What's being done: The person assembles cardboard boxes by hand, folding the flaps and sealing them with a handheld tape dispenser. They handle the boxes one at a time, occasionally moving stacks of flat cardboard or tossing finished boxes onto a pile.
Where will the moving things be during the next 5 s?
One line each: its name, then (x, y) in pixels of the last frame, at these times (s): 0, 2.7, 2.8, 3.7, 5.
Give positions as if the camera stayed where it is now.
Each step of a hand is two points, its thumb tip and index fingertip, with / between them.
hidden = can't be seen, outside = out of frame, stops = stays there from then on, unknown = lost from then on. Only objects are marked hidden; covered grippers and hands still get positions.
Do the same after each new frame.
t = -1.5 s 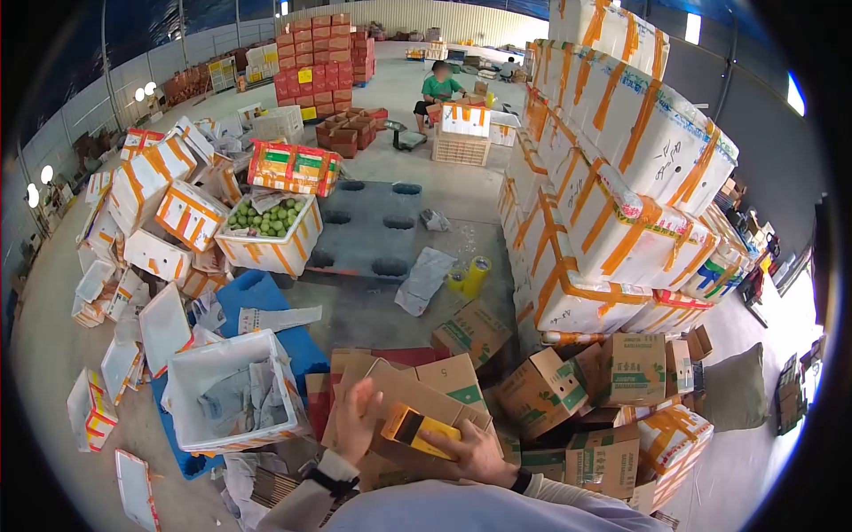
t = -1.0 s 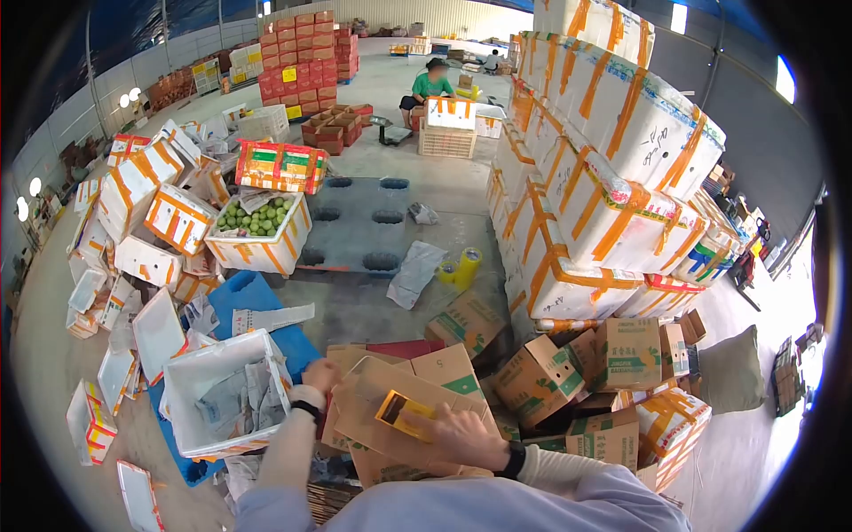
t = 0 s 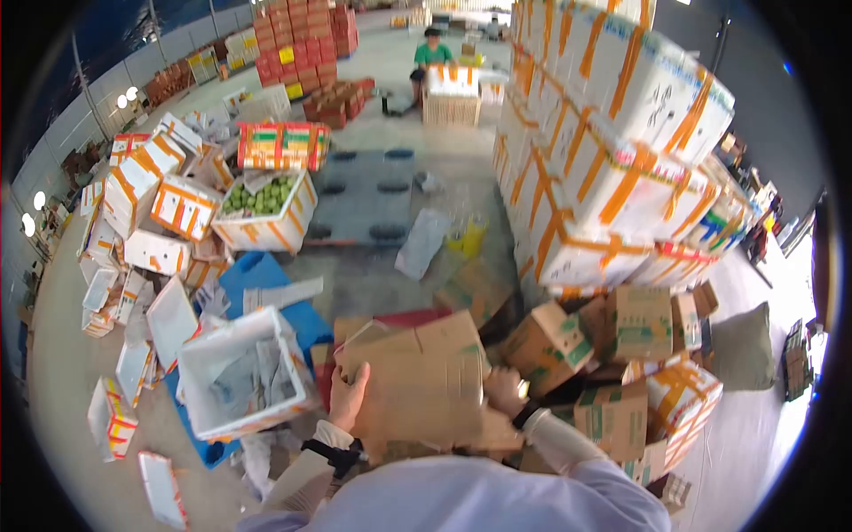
yellow handheld tape dispenser: (511, 387) hidden hidden (516, 312) (394, 379)
brown cardboard box with green print: (415, 392) (576, 366) stops

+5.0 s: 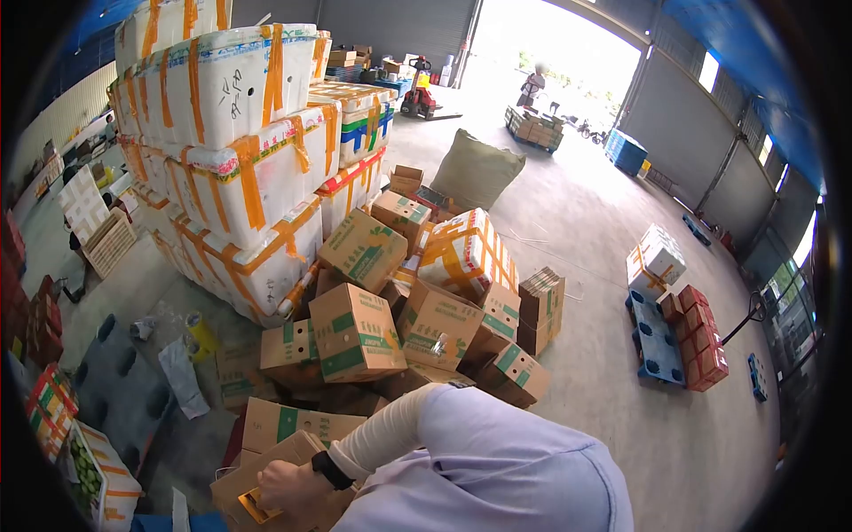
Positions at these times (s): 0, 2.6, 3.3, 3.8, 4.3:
yellow handheld tape dispenser: (260, 504) (380, 371) hidden hidden (260, 490)
brown cardboard box with green print: (282, 489) (436, 244) stops
brown cardboard box with green print: (300, 426) (283, 472) (266, 478) (275, 492) (289, 482)
left hand: (231, 492)/(204, 496) (255, 454)/(243, 457) (260, 494)/(238, 490) (257, 494)/(252, 495) (256, 482)/(253, 476)
right hand: (295, 520)/(275, 500) (379, 374)/(367, 359) (315, 493)/(270, 474) (297, 453)/(253, 430) (289, 489)/(240, 464)

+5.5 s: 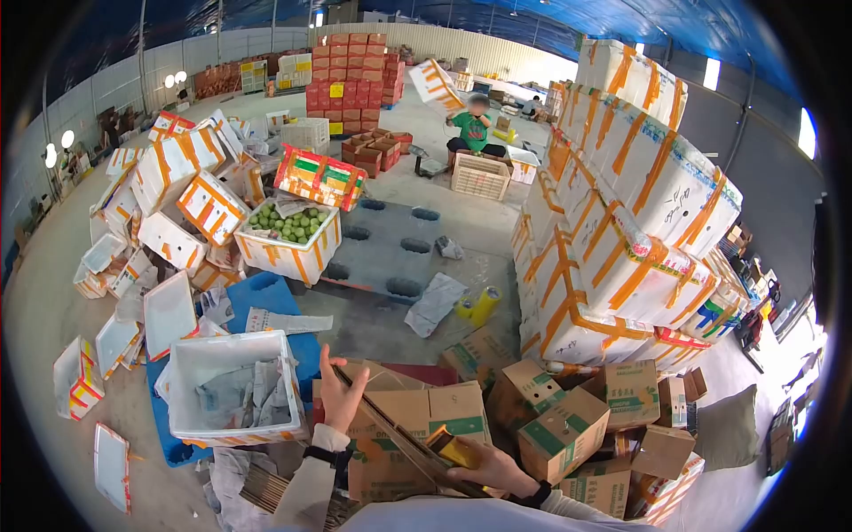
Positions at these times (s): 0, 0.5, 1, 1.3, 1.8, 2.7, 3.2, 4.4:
yellow handheld tape dispenser: (455, 450) (467, 392) (438, 427) (525, 402) (505, 376) (420, 446) (413, 444) (442, 444)
brown cardboard box with green print: (399, 436) (424, 440) (424, 445) (433, 435) (419, 437) (414, 443) (434, 455) (428, 424)
left hand: (365, 373)/(326, 348) (377, 434)/(369, 432) (402, 422)/(388, 401) (425, 407)/(392, 376) (401, 422)/(375, 397) (394, 422)/(393, 429) (371, 421)/(355, 407) (410, 414)/(417, 420)
right hand: (451, 474)/(461, 437) (463, 410)/(476, 384) (446, 456)/(449, 425) (529, 408)/(540, 383) (506, 388)/(514, 362) (445, 468)/(421, 447) (431, 465)/(413, 443) (460, 474)/(450, 441)

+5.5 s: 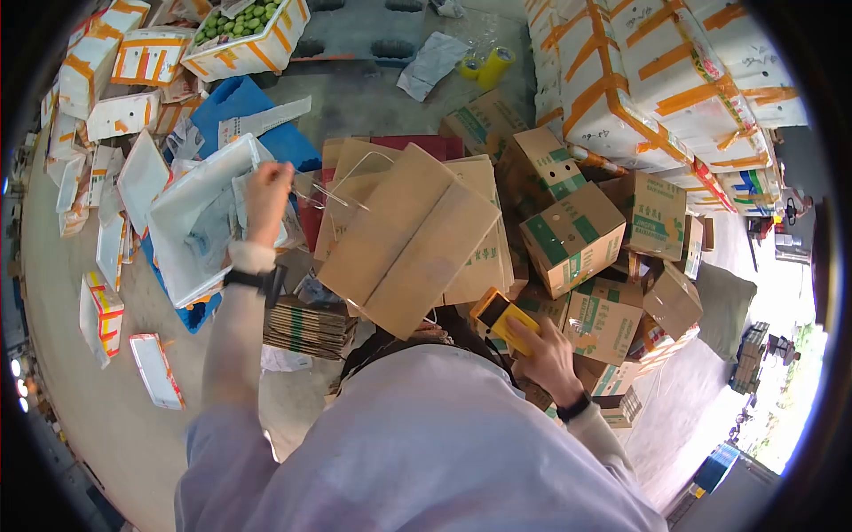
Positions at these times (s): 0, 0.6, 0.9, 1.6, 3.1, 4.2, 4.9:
yellow handheld tape dispenser: (506, 319) (587, 336) (614, 341) (485, 268) (602, 157) (446, 250) (415, 242)
brown cardboard box with green print: (409, 242) (630, 297) (654, 331) stops
brown cardboard box with green print: (473, 246) (473, 246) (431, 231) (394, 251) (426, 248) (389, 247) (418, 235)
left hand: (296, 163)/(296, 174) (630, 190)/(625, 168) (443, 179)/(432, 160) (408, 243)/(381, 221) (397, 185)/(366, 156) (375, 187)/(354, 167) (366, 180)/(362, 169)
right hand: (512, 346)/(504, 319) (563, 357)/(562, 343) (627, 339)/(621, 329) (481, 318)/(495, 248) (587, 193)/(619, 143) (469, 285)/(449, 259) (435, 274)/(411, 237)

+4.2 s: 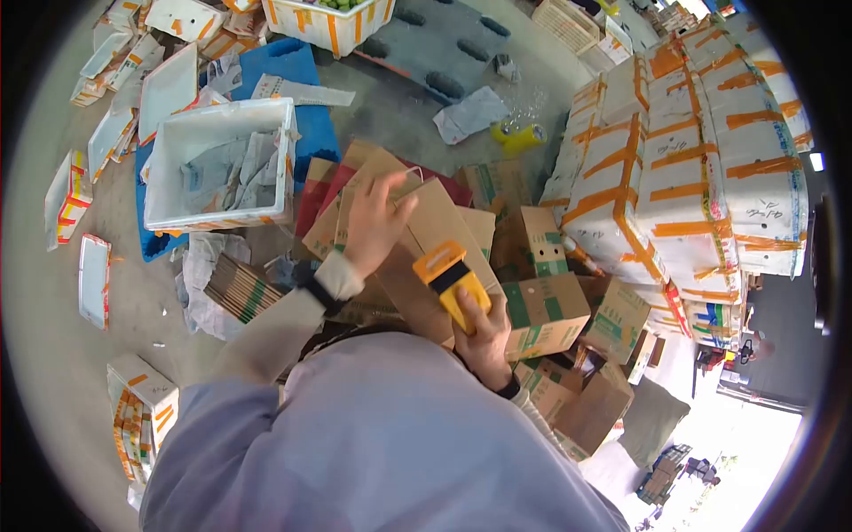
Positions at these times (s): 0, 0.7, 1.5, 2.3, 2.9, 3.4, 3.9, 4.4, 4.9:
yellow handheld tape dispenser: (453, 282) (431, 265) (483, 298) (436, 364) (526, 388) (568, 339) (480, 322) (522, 298) (531, 330)
brown cardboard box with green print: (423, 259) (417, 262) (402, 268) (389, 271) (584, 375) (604, 300) stops
brown cardboard box with green print: (477, 233) (477, 233) (477, 233) (477, 233) (477, 233) (490, 304) (512, 331) (499, 337) (453, 296)
left hand: (415, 204)/(404, 178) (387, 193)/(385, 182) (384, 239)/(356, 212) (383, 196)/(375, 200) (604, 258)/(607, 242) (429, 228)/(418, 213) (441, 273)/(437, 254) (401, 248)/(391, 188) (385, 264)/(382, 259)
right hand: (457, 319)/(457, 290) (436, 299)/(431, 259) (483, 316)/(485, 296) (430, 375)/(436, 361) (521, 390)/(523, 382) (549, 362)/(583, 337) (449, 358)/(482, 305) (502, 311)/(522, 283) (515, 352)/(548, 314)

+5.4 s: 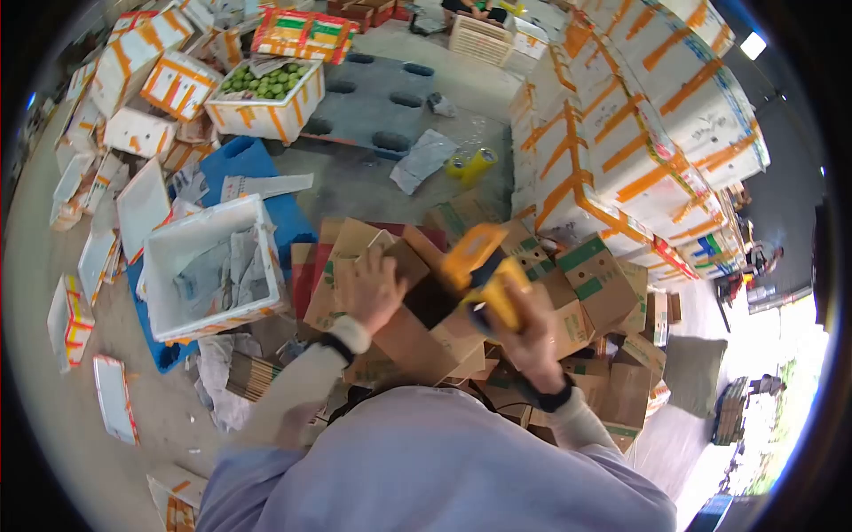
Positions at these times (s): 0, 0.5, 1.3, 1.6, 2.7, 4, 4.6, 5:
yellow handheld tape dispenser: (487, 279) (473, 290) (427, 316) (422, 312) (484, 316) hidden (567, 253) (458, 327)
brown cardboard box with green print: (419, 313) (385, 312) (374, 314) (399, 310) (395, 300) (649, 376) stops
brown cardboard box with green print: (471, 325) (471, 325) (471, 325) (471, 325) (471, 325) (471, 325) (431, 328) (406, 321)
left hand: (405, 279)/(393, 260) (409, 284)/(387, 254) (357, 243)/(355, 243) (376, 262)/(372, 269) (369, 302)/(342, 280) (511, 293)/(513, 276) (405, 288)/(392, 283) (383, 296)/(378, 281)
right hand: (492, 314)/(504, 279) (474, 317)/(486, 283) (439, 338)/(432, 304) (436, 334)/(425, 303) (488, 342)/(494, 307) (542, 395)/(550, 374) (562, 289)/(596, 246) (447, 368)/(458, 317)

